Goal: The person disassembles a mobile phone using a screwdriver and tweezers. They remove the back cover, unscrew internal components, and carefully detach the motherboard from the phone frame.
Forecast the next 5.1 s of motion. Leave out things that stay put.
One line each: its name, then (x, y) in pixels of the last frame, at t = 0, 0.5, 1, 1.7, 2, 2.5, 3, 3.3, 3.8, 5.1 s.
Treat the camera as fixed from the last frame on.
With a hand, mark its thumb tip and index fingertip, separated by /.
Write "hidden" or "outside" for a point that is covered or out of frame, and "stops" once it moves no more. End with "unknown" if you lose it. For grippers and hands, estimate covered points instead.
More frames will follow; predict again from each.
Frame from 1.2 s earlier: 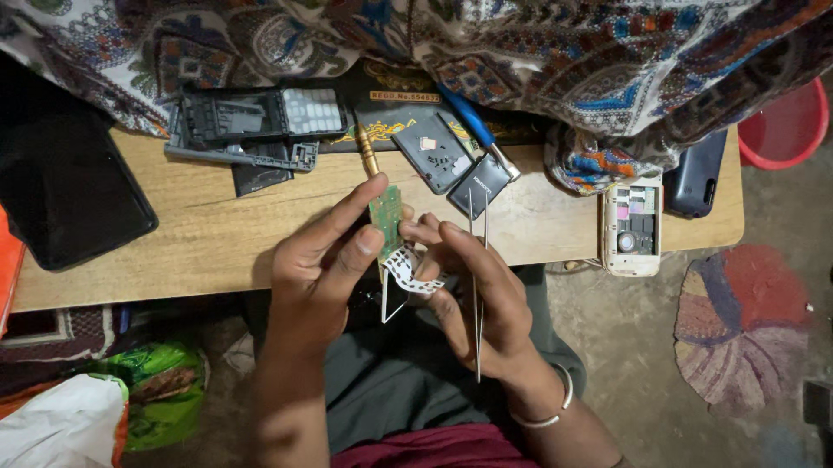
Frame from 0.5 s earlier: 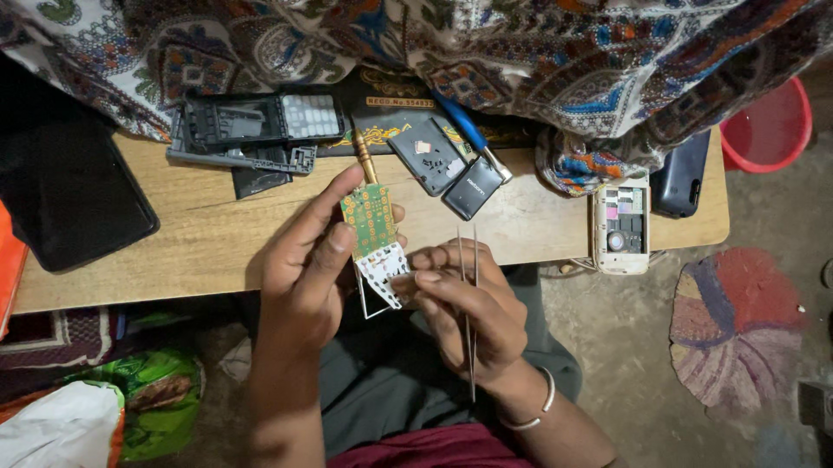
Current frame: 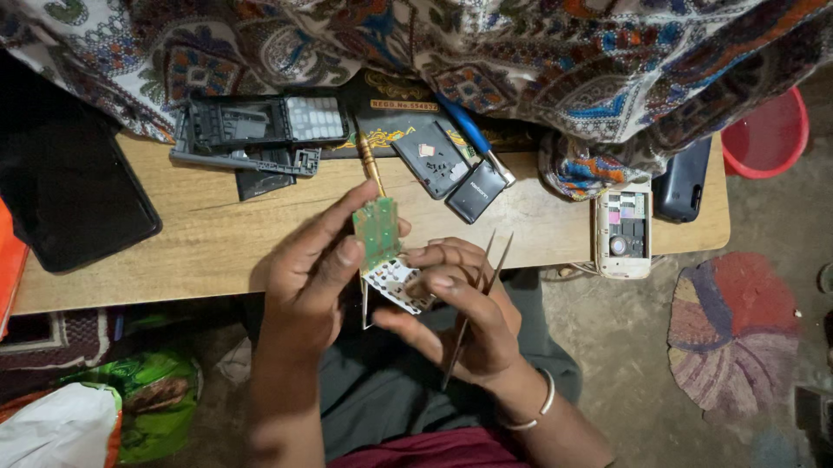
green circuit board with LCD screen: (376, 247) (378, 266) (376, 267) (365, 271) (363, 273) (361, 276) (358, 275) (361, 263) (360, 261) (365, 269)
white keypad dome sheet: (400, 283) (385, 269) (410, 276) (402, 269) (408, 265) (406, 279) (430, 288) (467, 251) (511, 205) (531, 211)
metal tweezers: (474, 312) (477, 245) (467, 260) (449, 260) (452, 258) (458, 264) (472, 253) (539, 252) (561, 233) (486, 265)
left hand: (357, 244)/(370, 190) (363, 239)/(394, 207) (364, 243)/(393, 213) (359, 241)/(395, 213) (360, 239)/(395, 214) (355, 238)/(392, 215) (350, 237)/(391, 215) (341, 226)/(382, 197) (337, 222)/(379, 194) (339, 234)/(383, 204)
right hand: (387, 317)/(432, 276) (415, 261)/(430, 194) (394, 295)/(412, 209) (398, 278)/(396, 228) (403, 288)/(399, 229) (409, 299)/(407, 228) (427, 299)/(422, 219) (472, 260)/(505, 184) (517, 221)/(545, 173) (437, 260)/(463, 251)

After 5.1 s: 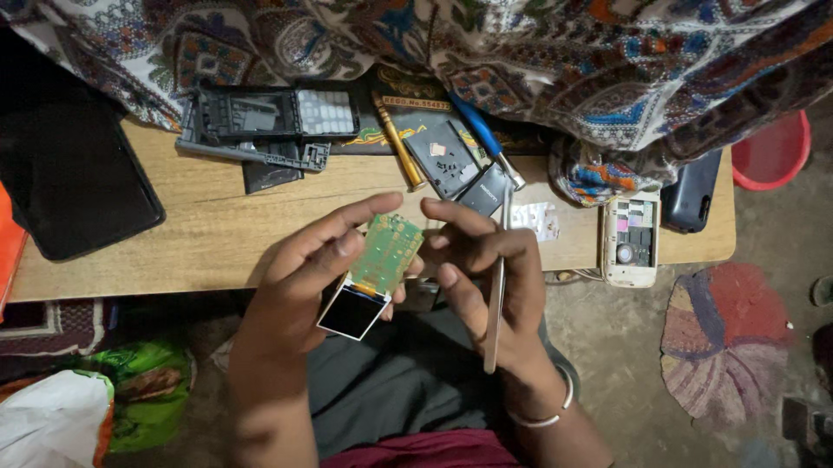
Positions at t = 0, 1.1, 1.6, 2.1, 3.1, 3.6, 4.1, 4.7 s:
green circuit board with LCD screen: (375, 272) (415, 248) (420, 248) (418, 255) (416, 258) (412, 258) (415, 254) (414, 244)
metal tweezers: (498, 273) (517, 245) (504, 241) (503, 246) (503, 249) (498, 252) (503, 249) (508, 241)
left hand: (351, 236)/(394, 207) (389, 297)/(364, 234) (410, 290)/(373, 207) (404, 282)/(379, 231) (381, 273)/(383, 238) (370, 258)/(361, 248) (389, 274)/(377, 229) (371, 283)/(335, 203)
right hand: (449, 266)/(476, 258) (468, 237)/(498, 234) (468, 249)/(489, 238) (464, 250)/(484, 237) (464, 252)/(482, 242) (453, 256)/(475, 247) (460, 252)/(483, 241) (469, 244)/(489, 234)

